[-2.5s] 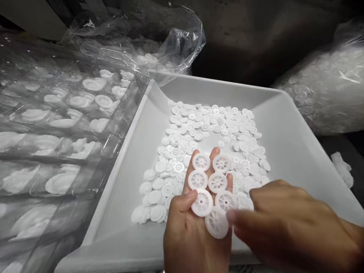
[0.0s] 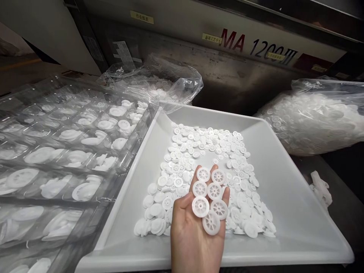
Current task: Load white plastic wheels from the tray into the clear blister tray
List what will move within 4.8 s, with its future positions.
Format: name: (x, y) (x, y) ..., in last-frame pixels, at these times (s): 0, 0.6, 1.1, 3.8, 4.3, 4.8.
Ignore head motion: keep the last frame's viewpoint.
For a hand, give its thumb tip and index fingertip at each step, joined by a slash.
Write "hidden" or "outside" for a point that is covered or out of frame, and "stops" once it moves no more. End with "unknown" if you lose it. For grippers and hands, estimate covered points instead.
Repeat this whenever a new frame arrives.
handful of white plastic wheels: (209, 199) (209, 199) (208, 197) (253, 209) (257, 214) (257, 215)

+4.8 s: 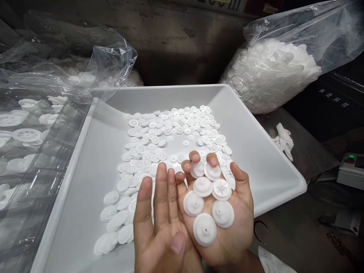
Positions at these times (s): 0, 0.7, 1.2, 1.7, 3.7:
handful of white plastic wheels: (208, 198) (205, 206) (198, 214) (184, 210) (174, 208)
left hand: (175, 219)/(148, 181) (172, 190)/(172, 171) (175, 187)/(177, 172) (170, 192)/(170, 179) (163, 183)/(166, 157)
right hand: (232, 160)/(216, 167) (228, 161)/(226, 188) (242, 166)/(238, 203) (257, 223)/(229, 261) unknown

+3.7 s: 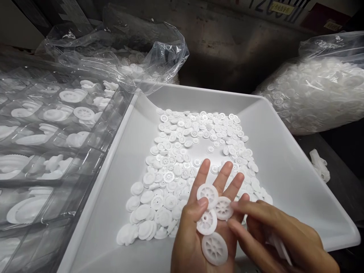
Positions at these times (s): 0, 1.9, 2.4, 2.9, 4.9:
handful of white plastic wheels: (213, 218) (212, 203) (216, 205) (221, 207) (217, 204)
left hand: (203, 188)/(204, 161) (200, 196)/(200, 166) (201, 200)/(206, 164) (201, 192)/(212, 163) (193, 190)/(208, 165)

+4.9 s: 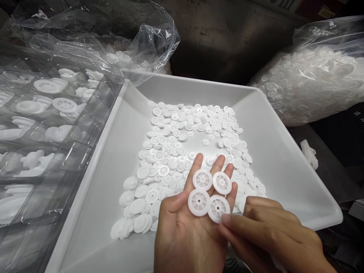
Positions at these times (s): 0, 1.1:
left hand: (186, 181)/(202, 156) (184, 184)/(192, 157)
right hand: (223, 227)/(219, 230) (216, 225)/(224, 192)

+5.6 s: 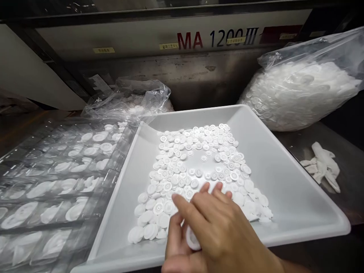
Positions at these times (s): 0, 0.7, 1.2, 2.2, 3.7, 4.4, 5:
handful of white plastic wheels: (193, 237) (202, 211) (201, 218) (195, 208) (197, 203) (198, 203) (202, 205)
white plastic wheel: hidden hidden hidden hidden hidden (233, 174) (219, 190)
left hand: (184, 205)/(198, 192) (191, 195)/(196, 172) (191, 192)/(203, 172) (185, 190)/(200, 175) (186, 191)/(203, 174) (187, 190)/(203, 176) (188, 190)/(206, 181)
right hand: (167, 259)/(176, 199) (210, 203)/(199, 178) (211, 194)/(200, 191) (214, 191)/(201, 186) (225, 206)/(224, 202) (236, 181)/(226, 175) (234, 197)/(216, 184)

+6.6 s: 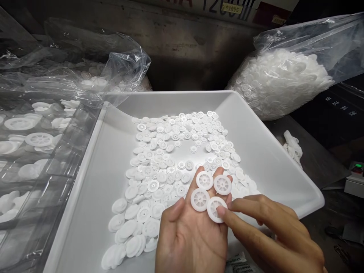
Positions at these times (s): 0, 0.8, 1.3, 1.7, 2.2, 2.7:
handful of white plastic wheels: (209, 196) (207, 192) (206, 192) (204, 190) (204, 192) hidden
left hand: (185, 189)/(202, 167) (179, 188)/(200, 167) (184, 192)/(191, 173) (180, 188)/(191, 168) (176, 187)/(194, 163) (247, 221)/(236, 177)
right hand: (243, 231)/(220, 215) (235, 214)/(217, 208) unknown

